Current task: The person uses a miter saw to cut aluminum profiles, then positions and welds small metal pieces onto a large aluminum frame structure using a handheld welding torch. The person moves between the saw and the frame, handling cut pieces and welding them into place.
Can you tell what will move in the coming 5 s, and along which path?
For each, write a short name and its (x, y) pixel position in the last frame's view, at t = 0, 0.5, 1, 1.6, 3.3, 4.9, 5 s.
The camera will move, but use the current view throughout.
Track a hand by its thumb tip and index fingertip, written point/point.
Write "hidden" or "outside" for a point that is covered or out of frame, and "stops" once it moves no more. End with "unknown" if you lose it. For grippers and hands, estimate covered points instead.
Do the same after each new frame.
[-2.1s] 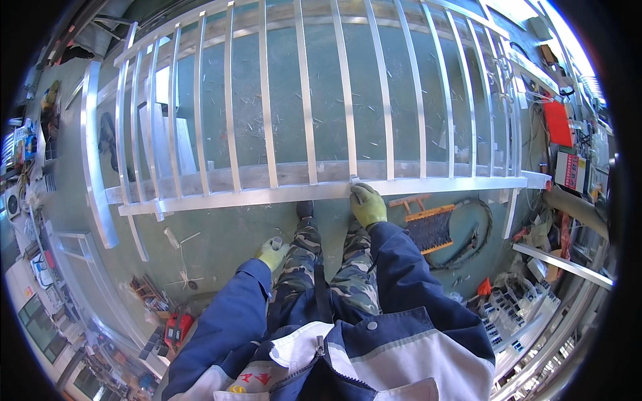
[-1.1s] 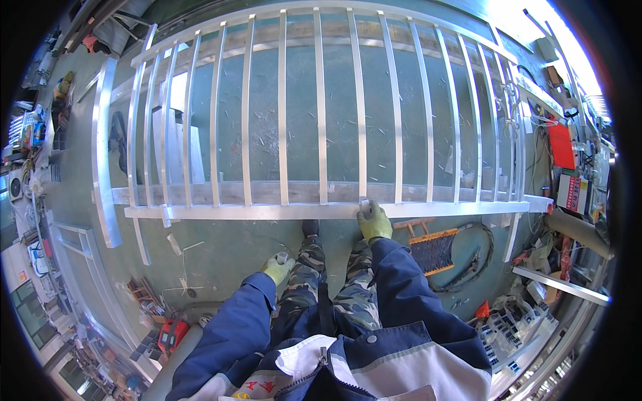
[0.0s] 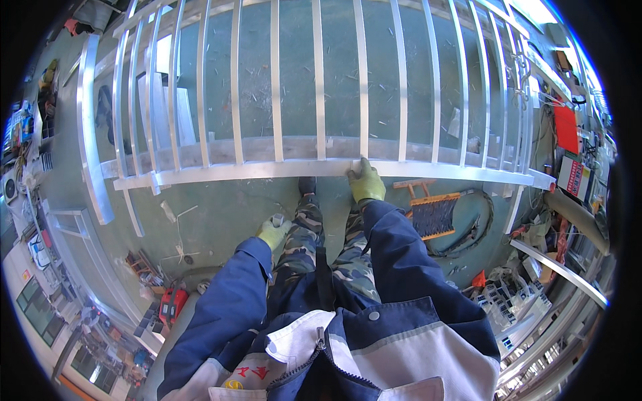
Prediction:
short aluminum tube piece: (357, 166) (345, 169) (344, 168) (344, 167) (350, 181) stops
short aluminum tube piece: (277, 221) (275, 222) (276, 221) (275, 220) (308, 256) (322, 276) (319, 277)
left hand: (290, 223)/(282, 222) (288, 225)/(281, 224) (288, 224)/(281, 222) (287, 224)/(279, 224) (312, 258)/(308, 257) (329, 270)/(328, 270) (325, 270)/(324, 269)
right hand: (351, 172)/(364, 158) (338, 175)/(352, 161) (339, 173)/(353, 159) (337, 174)/(354, 161) (389, 166)/(381, 156) (343, 149)/(355, 153) (340, 151)/(352, 154)

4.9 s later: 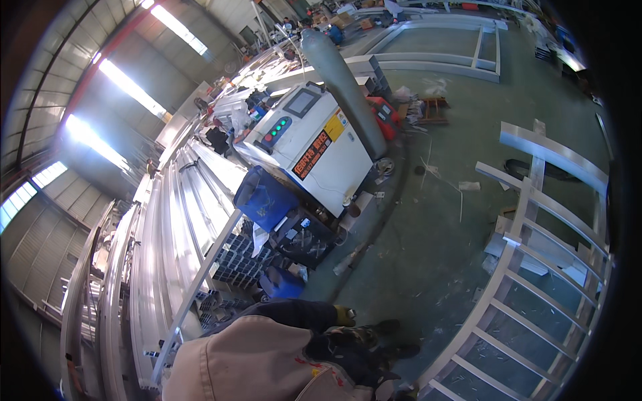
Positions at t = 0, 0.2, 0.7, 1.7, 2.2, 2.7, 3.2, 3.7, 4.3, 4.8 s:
short aluminum tube piece: (351, 314) (353, 313) (358, 310) (362, 279) (369, 282) (371, 289) (364, 284) (362, 284) (361, 284) (379, 292)
left hand: (354, 326)/(351, 319) (357, 325)/(355, 318) (360, 320)/(354, 319) (361, 292)/(359, 290) (365, 293)/(364, 289) (365, 299)/(368, 292) (358, 297)/(364, 287) (354, 291)/(358, 289) (351, 293)/(357, 293) (371, 303)/(376, 298)
right hand: (418, 377)/(409, 382) (418, 374)/(409, 380) (398, 391)/(392, 391) (359, 385)/(354, 383) (338, 378)/(334, 374) (331, 377)/(331, 373) (332, 379)/(332, 375) (327, 381)/(327, 376) stops

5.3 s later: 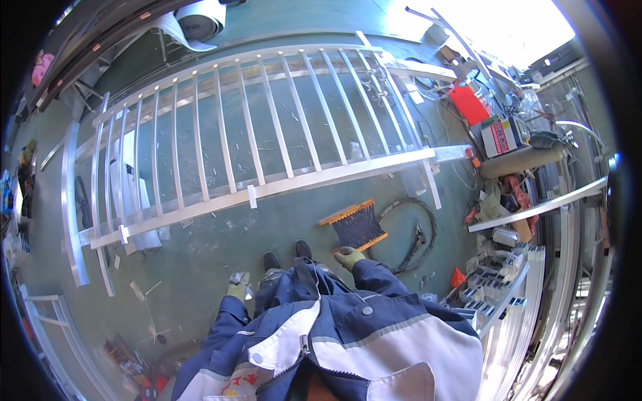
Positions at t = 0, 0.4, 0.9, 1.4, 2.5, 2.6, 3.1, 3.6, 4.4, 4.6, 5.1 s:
short aluminum tube piece: (236, 279) (268, 234) (357, 183) (388, 156) stops
orange folding stool with dark woven seat: (357, 228) (357, 228) (357, 228) (357, 228) (357, 228) (357, 228) (357, 228) (354, 234) (368, 253) (367, 248) (371, 248)
left hand: (246, 274)/(244, 274) (276, 229)/(281, 230) (311, 223)/(307, 226) (282, 265)/(275, 269) (283, 248)/(280, 250) (279, 249)/(276, 251) (322, 232)/(312, 229) (348, 230)/(339, 219) (365, 266)/(361, 262) (372, 264)/(368, 262) (365, 258)/(361, 254)
right hand: (332, 254)/(337, 250) (283, 256)/(281, 230) (352, 201)/(354, 197) (381, 170)/(386, 168) (363, 254)/(367, 254) (362, 264)/(366, 265) (406, 255)/(409, 254) (393, 208)/(393, 202) (384, 209)/(381, 204) stops

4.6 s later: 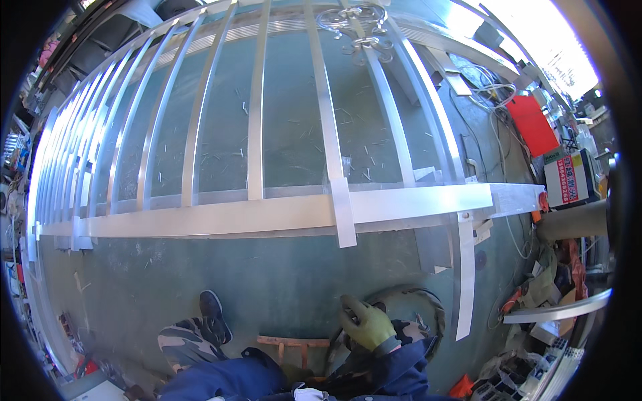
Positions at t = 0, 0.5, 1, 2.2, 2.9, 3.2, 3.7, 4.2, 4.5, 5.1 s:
orange folding stool with dark woven seat: (299, 361) (314, 376) stops
handheld welding torch with cable: hidden hidden hidden (408, 340) (499, 400) (519, 374) (280, 354) (220, 399) (194, 345) (206, 360)
left hand: (305, 383)/(307, 373) (304, 365)/(305, 354) (301, 302)/(297, 290) (321, 321)/(318, 313) outside/(399, 392) outside outside outside outside outside/(313, 383)
right hand: (344, 315)/(345, 301) (349, 314)/(350, 300) (365, 309)/(368, 291) (392, 363)/(403, 362) outside outside (384, 369)/(399, 359) (359, 372)/(362, 370) (412, 368)/(406, 363) (490, 340)/(488, 337)

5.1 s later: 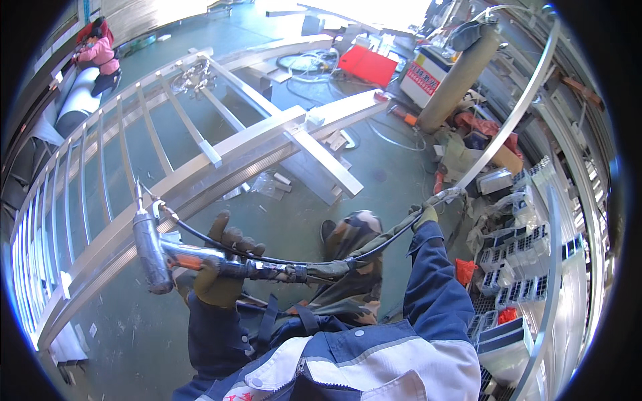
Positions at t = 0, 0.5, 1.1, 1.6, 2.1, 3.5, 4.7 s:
short aluminum tube piece: (211, 153) (211, 153) (211, 153) (211, 153) (211, 153) (241, 196) (258, 192)
handheld welding torch with cable: (173, 256) (207, 229) (270, 195) (306, 178) (315, 162) (337, 223) (351, 168)
left hand: (210, 264)/(232, 215) (252, 234)/(265, 198) (309, 220)/(287, 201) (333, 219)/(310, 190) (212, 168)/(219, 179) (230, 216)/(238, 222) (250, 210)/(250, 218)
right hand: (426, 202)/(424, 203) (404, 193)/(396, 194) (356, 193)/(352, 170) (294, 197)/(298, 182) (308, 167)/(297, 167) (332, 215)/(332, 217) (342, 170)/(344, 175)

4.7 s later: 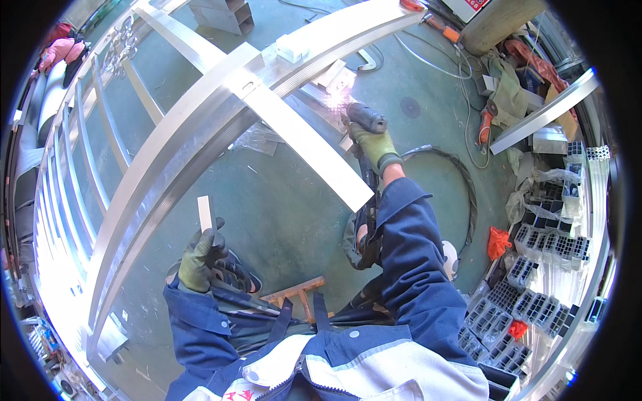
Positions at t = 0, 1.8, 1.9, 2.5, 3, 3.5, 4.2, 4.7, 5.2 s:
short aluminum tube piece: (206, 216) (206, 216) (206, 217) (220, 207) (223, 207) (225, 210) (222, 214) (206, 221) (192, 227)
handheld welding torch with cable: (363, 120) (405, 148) (403, 147) (364, 115) (357, 113) (361, 117) (415, 150) (513, 162) hidden
left hand: (208, 230)/(219, 222) (221, 222)/(231, 212) (221, 222)/(231, 212) (224, 222)/(230, 214) (226, 221)/(230, 215) (228, 222)/(234, 217) (231, 220)/(241, 214) (229, 210)/(238, 202) (226, 204)/(233, 195)
right hand: (348, 123)/(352, 130) (400, 151)/(390, 145) (396, 150)/(388, 143) (350, 122)/(351, 123) (347, 122)/(347, 123) (348, 128)/(350, 128) (401, 156)/(396, 149) (495, 178)/(491, 159) unknown

